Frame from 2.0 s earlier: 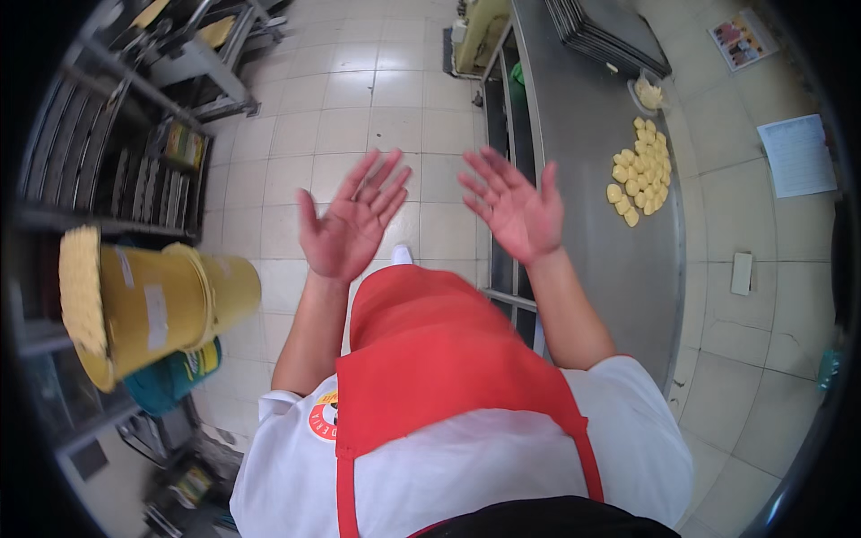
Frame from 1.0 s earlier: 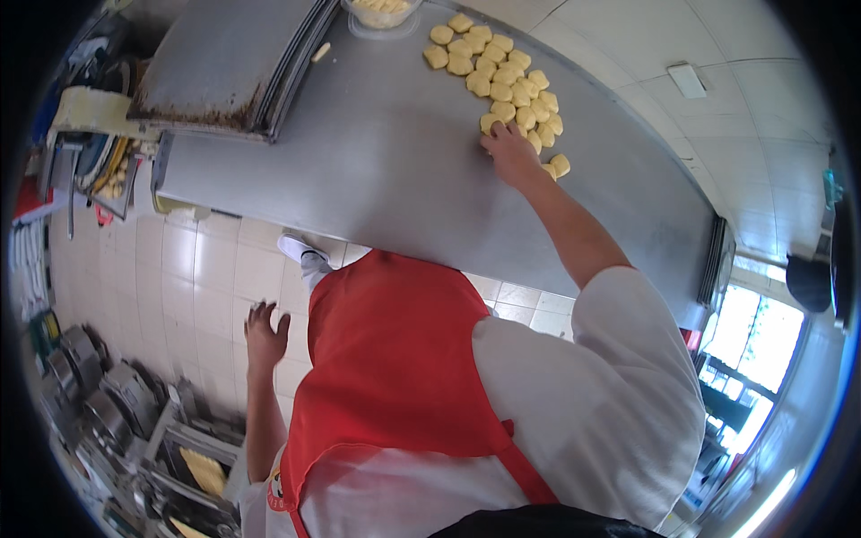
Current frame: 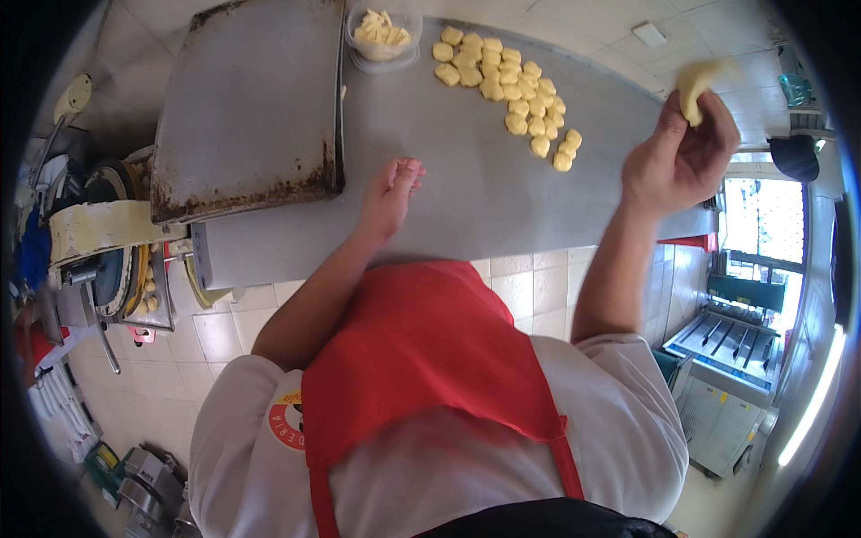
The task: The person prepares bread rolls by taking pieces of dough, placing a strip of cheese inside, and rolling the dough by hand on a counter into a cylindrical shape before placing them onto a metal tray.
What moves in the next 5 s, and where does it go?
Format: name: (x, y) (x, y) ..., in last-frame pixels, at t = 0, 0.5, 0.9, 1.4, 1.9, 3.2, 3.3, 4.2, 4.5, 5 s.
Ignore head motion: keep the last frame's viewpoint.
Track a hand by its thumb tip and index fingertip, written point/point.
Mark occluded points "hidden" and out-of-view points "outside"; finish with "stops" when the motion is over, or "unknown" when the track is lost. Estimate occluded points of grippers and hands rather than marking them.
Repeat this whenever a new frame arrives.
yellow dough piece: (697, 86) (438, 165) (444, 169) (444, 169) (444, 169) (442, 179) (439, 180) (439, 184) (441, 183) (443, 190)
pale cheese strip: hidden hidden hidden hidden (428, 118) (375, 100) stops
left hand: (413, 165)/(418, 168) (429, 217)/(434, 187) (436, 128)/(430, 106) (385, 51)/(373, 47) (430, 116)/(429, 108) (427, 178)/(430, 160) (426, 175)/(429, 156) (426, 187)/(428, 165) (431, 188)/(432, 164) (432, 201)/(433, 173)
right hand: (641, 90)/(663, 80) (453, 220)/(444, 184) (479, 206)/(473, 176) (476, 222)/(469, 197) (456, 120)/(454, 109) (442, 171)/(443, 151) (441, 178)/(442, 159) (442, 194)/(446, 175) (442, 193)/(447, 171) (444, 203)/(444, 173)

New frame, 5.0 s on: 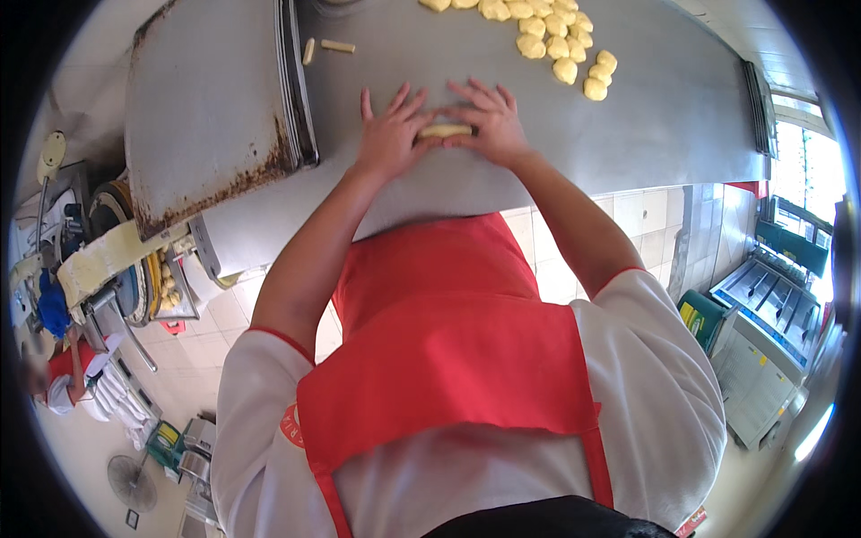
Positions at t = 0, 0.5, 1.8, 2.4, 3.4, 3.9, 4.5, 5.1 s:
yellow dough piece: (444, 132) (446, 138) (383, 154) (157, 188) stops
yellow dough piece: (565, 70) (565, 70) (565, 70) (565, 70) (563, 94) (523, 109) (432, 120) (432, 137)
left hand: (435, 145)/(433, 113) (438, 148)/(436, 117) (367, 167)/(368, 124) (246, 340)/(220, 316) (509, 79)/(516, 71) (426, 93)/(455, 116) (442, 169)/(441, 141) (339, 48)/(310, 57)
right hand: (448, 146)/(443, 112) (447, 151)/(442, 118) (408, 161)/(386, 135) (178, 195)/(162, 169) (573, 105)/(577, 96) (575, 41)/(544, 53) (463, 172)/(451, 133) (487, 146)/(476, 119)

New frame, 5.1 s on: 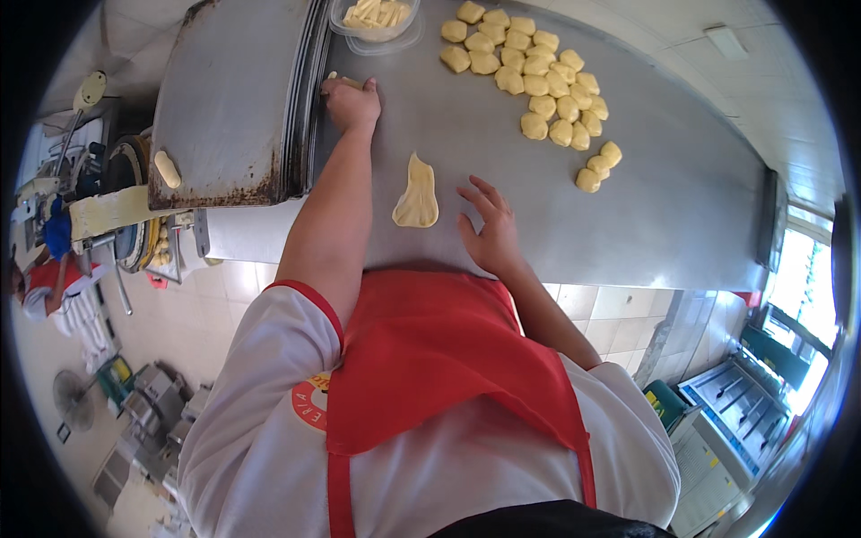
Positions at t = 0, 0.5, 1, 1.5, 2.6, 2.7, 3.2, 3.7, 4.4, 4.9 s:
yellow dough piece: (417, 195) (419, 198) (426, 199) (424, 204) (426, 215) (425, 211) (425, 214) (424, 209) (422, 224) (415, 227)
pale cheese strip: (350, 82) (420, 171) hidden hidden hidden hidden hidden hidden hidden hidden
left hand: (365, 83)/(338, 84) (414, 181)/(414, 168) (421, 179)/(426, 160) (419, 198)/(427, 173) (413, 219)/(419, 192) (416, 216)/(421, 188) (413, 225)/(417, 196) (418, 216)/(421, 191) (404, 233)/(405, 209) (403, 229)/(405, 197)
right hand: (464, 215)/(461, 188) (431, 172)/(430, 160) (440, 187)/(441, 167) (433, 204)/(435, 183) (430, 220)/(430, 198) (429, 219)/(430, 196) (429, 225)/(430, 199) (426, 221)/(428, 192) (442, 233)/(459, 211) (427, 232)/(417, 207)

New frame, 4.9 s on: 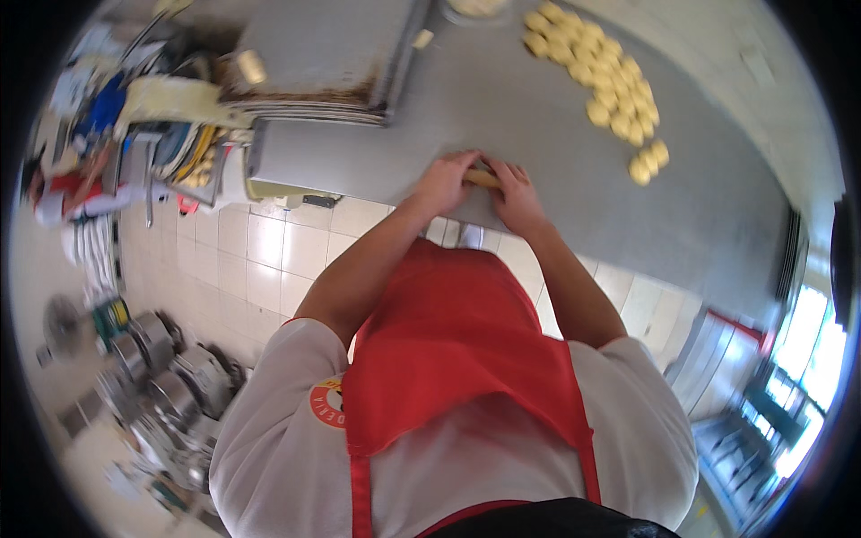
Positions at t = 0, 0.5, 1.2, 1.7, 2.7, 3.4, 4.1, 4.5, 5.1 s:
yellow dough piece: (482, 178) (289, 52) stops
yellow dough piece: (640, 172) (640, 172) (640, 172) (642, 176) (508, 128) (511, 139) (520, 133) (518, 134) (504, 147)
pale cheese strip: hidden hidden hidden hidden hidden hidden outside (510, 107) hidden
left hand: (467, 181)/(475, 150) (169, 175)/(144, 139) (320, 147)/(327, 102) (580, 137)/(584, 126) (488, 167)/(492, 140) (495, 184)/(501, 154) outside (510, 106)/(505, 100) (500, 137)/(506, 121)
right hand: (491, 187)/(487, 159) (300, 64)/(299, 27) (460, 104)/(474, 72) (634, 185)/(636, 173) (514, 173)/(514, 156) (514, 214)/(512, 176) (592, 162)/(587, 146) (515, 105)/(513, 97) (515, 141)/(515, 124)

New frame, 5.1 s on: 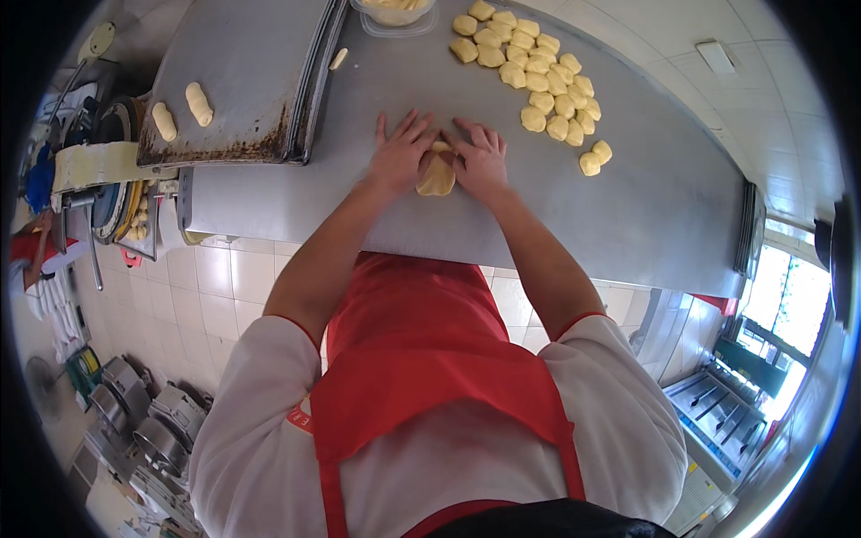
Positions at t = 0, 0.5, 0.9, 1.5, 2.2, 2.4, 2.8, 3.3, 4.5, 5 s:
yellow dough piece: (436, 169) (439, 175) (438, 176) (440, 176) (440, 180) (442, 180) (442, 187) (442, 197) (241, 88) (247, 86)
left hand: (432, 157)/(438, 139) (434, 175)/(439, 149) (432, 180)/(436, 150) (431, 181)/(438, 152) (432, 187)/(437, 158) (433, 191)/(437, 160) (432, 201)/(434, 174) (420, 210)/(405, 178) (117, 252)/(116, 196) (200, 221)/(225, 152)
right hand: (449, 159)/(447, 141) (447, 176)/(449, 155) (444, 184)/(445, 160) (446, 187)/(445, 163) (443, 195)/(444, 164) (441, 194)/(443, 160) (441, 202)/(442, 172) (454, 206)/(471, 185) (265, 94)/(273, 60) (400, 90)/(419, 66)

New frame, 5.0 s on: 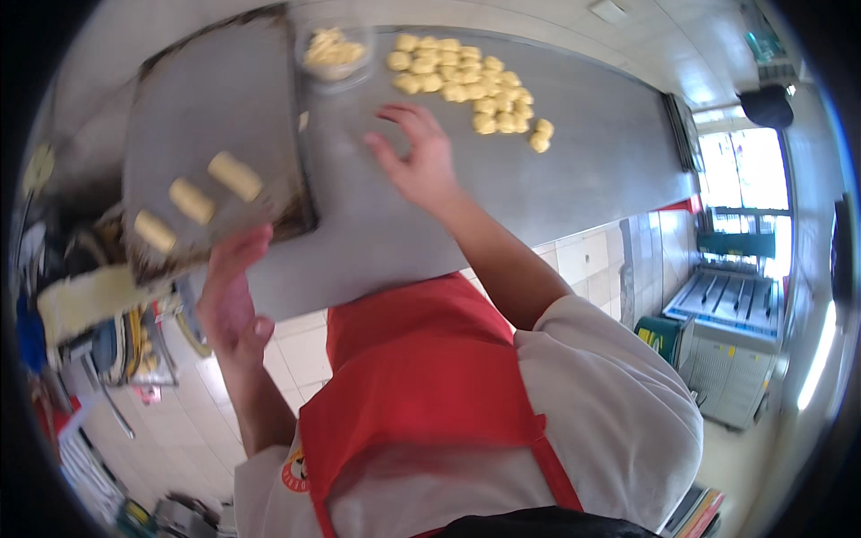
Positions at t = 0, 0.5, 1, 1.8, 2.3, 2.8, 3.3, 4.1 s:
yellow dough piece: (540, 143) (554, 152) (479, 202) (421, 177) (428, 182) (428, 182) (427, 187) (421, 196)
pale cheese strip: hidden hidden hidden hidden hidden (331, 57) (409, 159) hidden
left hand: (278, 318)/(266, 242) (520, 165)/(514, 149) (455, 163)/(459, 193) (420, 225)/(425, 197) (392, 125)/(383, 111) (338, 62)/(324, 60) (404, 163)/(399, 153) (408, 191)/(405, 166)
right hand: (385, 139)/(395, 112) (559, 163)/(554, 153) (475, 155)/(464, 176) (439, 225)/(429, 195) (465, 219)/(446, 194) (516, 167)/(506, 154) (417, 160)/(410, 147) (422, 190)/(418, 170)

